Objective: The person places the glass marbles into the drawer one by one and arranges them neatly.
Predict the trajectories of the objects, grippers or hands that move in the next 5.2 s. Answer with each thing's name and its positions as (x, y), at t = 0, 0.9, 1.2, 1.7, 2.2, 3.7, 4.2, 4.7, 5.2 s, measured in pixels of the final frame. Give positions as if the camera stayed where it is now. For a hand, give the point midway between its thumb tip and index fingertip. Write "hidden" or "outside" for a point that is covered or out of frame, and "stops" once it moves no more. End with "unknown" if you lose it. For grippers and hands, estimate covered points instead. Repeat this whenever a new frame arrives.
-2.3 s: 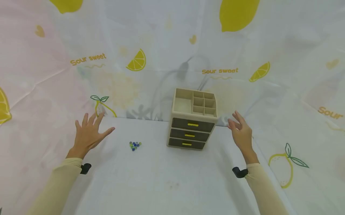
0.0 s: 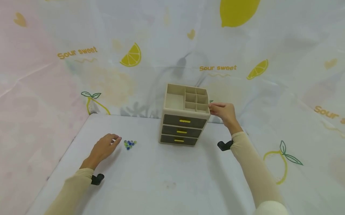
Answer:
left hand: (117, 139) (148, 139) (153, 140) (159, 140) (176, 132) (183, 122) (183, 123) (183, 126) (183, 129)

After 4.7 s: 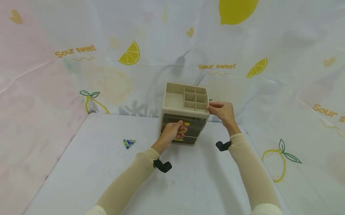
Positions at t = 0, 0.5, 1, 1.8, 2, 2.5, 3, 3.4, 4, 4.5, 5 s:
translucent gray drawer with yellow handle: (184, 122) (185, 124) (185, 126) (185, 130) (185, 131) (185, 133) stops
left hand: (182, 124) (182, 128) (183, 132) (183, 138) (183, 139) (185, 143) (184, 146) (184, 147) (181, 148) (168, 154) (140, 147)

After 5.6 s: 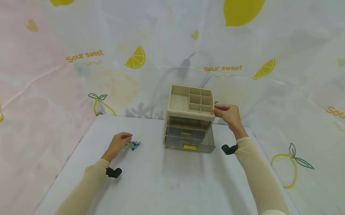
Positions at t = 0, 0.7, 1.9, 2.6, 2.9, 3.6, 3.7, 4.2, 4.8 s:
greenish glass marble: (130, 142) hidden (130, 142) (138, 135) (143, 128) (162, 120) (164, 120) (174, 126) (178, 133)
left hand: (128, 137) (128, 141) (128, 142) (135, 136) (141, 130) (158, 121) (160, 121) (171, 125) (179, 130)

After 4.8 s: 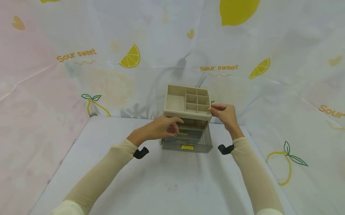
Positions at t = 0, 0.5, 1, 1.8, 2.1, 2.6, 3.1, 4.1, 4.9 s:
left hand: (176, 131) (178, 137) (172, 139) (174, 140) (177, 138) (164, 129) (140, 125) (131, 141) (131, 144)

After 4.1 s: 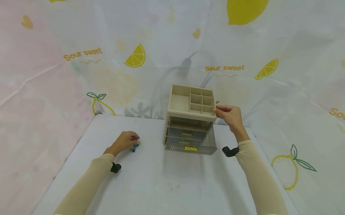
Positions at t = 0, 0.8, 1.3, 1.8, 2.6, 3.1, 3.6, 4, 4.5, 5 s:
pale blue glass marble: hidden (134, 142) (134, 142) (135, 142) (136, 139) (140, 134) (148, 129) (154, 125) (161, 123) (168, 123)
left hand: (135, 140) (134, 143) (135, 143) (135, 143) (133, 139) (137, 134) (145, 130) (151, 125) (158, 124) (164, 124)

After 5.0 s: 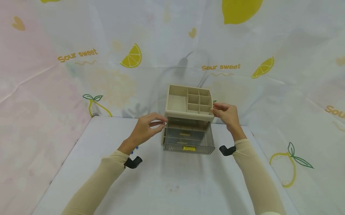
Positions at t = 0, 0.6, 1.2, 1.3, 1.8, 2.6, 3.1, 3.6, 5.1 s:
pale blue glass marble: (165, 124) (172, 126) (175, 135) (176, 136) (176, 140) hidden hidden hidden hidden
left hand: (162, 125) (169, 127) (173, 137) (174, 138) (175, 142) (173, 143) (169, 141) (170, 142) (150, 129)

